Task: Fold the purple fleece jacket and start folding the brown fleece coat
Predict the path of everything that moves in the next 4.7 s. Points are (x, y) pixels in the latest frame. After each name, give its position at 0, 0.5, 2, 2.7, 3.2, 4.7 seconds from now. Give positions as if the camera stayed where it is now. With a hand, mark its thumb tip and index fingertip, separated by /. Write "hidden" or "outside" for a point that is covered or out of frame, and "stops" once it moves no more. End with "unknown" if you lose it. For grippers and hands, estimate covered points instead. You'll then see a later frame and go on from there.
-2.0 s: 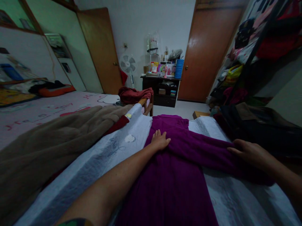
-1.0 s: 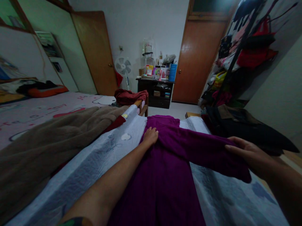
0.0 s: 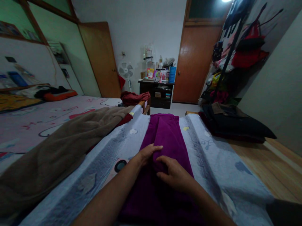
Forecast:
purple fleece jacket: (164, 154) (164, 161) (163, 146) (164, 148) (162, 146) (163, 140)
left hand: (163, 147)/(165, 148) (154, 166)/(155, 152) unknown
right hand: (160, 176)/(155, 165) (181, 146)/(177, 142) (173, 139)/(170, 138) (177, 141)/(172, 139) (163, 144)/(165, 135) (163, 145)/(164, 135)

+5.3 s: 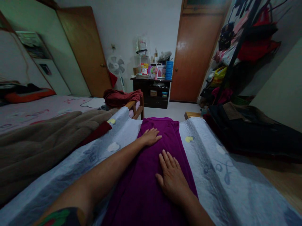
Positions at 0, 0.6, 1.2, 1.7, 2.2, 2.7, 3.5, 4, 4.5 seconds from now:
purple fleece jacket: (153, 164) (153, 175) (158, 204) (156, 218) (153, 219) (153, 225) outside (156, 209) (157, 218)
left hand: (160, 135)/(159, 130) (157, 150)/(159, 141) (156, 193)/(156, 173) outside outside outside outside outside outside
right hand: (156, 175)/(159, 155) (157, 175)/(160, 155) (166, 206)/(166, 180) outside outside outside outside/(157, 225) outside/(154, 214) outside

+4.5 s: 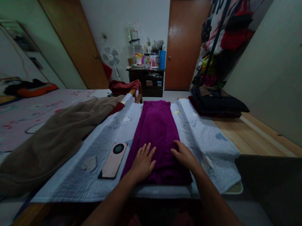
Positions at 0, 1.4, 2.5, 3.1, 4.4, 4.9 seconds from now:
left hand: (153, 161)/(156, 148) (160, 166)/(162, 155) (161, 154)/(159, 141) (152, 123)/(155, 118) (160, 142)/(160, 134) (165, 159)/(163, 144)
right hand: (172, 149)/(172, 141) (163, 140)/(160, 138) (158, 129)/(158, 122) (159, 124)/(159, 119) (167, 143)/(166, 136) (167, 152)/(168, 142)

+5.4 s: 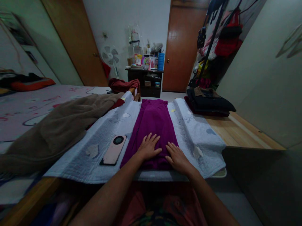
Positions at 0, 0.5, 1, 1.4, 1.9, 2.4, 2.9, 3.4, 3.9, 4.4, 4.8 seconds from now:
left hand: (161, 150)/(160, 137) (159, 158)/(162, 155) (153, 148)/(157, 146) (154, 153)/(151, 142) (156, 156)/(154, 143) (145, 149)/(145, 139) (144, 153)/(145, 143) (143, 152)/(143, 144) (136, 149)/(139, 140) (143, 153)/(143, 143) (142, 153)/(143, 144)
right hand: (166, 156)/(165, 146) (163, 149)/(160, 142) (164, 140)/(160, 138) (152, 144)/(151, 136) (157, 131)/(157, 124) (147, 129)/(146, 122) (139, 129)/(140, 123) (137, 136)/(139, 128) (136, 148)/(137, 138) (145, 149)/(146, 139) (152, 151)/(152, 140)

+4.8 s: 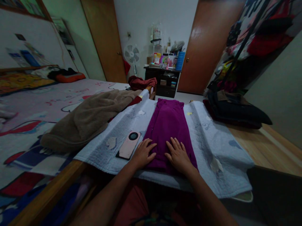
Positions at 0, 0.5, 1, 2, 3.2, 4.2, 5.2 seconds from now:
purple fleece jacket: (169, 131) (169, 133) (169, 134) (167, 127) (169, 125) stops
left hand: (155, 154)/(157, 144) (160, 143)/(160, 139) (163, 144)/(160, 133) (163, 124)/(163, 125) (165, 111)/(162, 106) (172, 117)/(163, 111) (169, 115)/(160, 111)
right hand: (165, 153)/(166, 142) (171, 140)/(168, 137) (156, 127)/(155, 121) (161, 112)/(160, 111) (166, 110)/(165, 108) (161, 108)/(161, 106) (157, 106)/(158, 103)

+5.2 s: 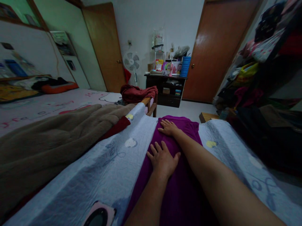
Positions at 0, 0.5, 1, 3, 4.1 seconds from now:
left hand: (178, 153)/(162, 142) (178, 153)/(162, 142) (177, 153)/(162, 142) (184, 155)/(179, 145) (184, 155)/(179, 144)
right hand: (157, 129)/(159, 123) (159, 129)/(155, 125) (157, 128)/(159, 122) (194, 123)/(195, 124) (191, 126)/(193, 126)

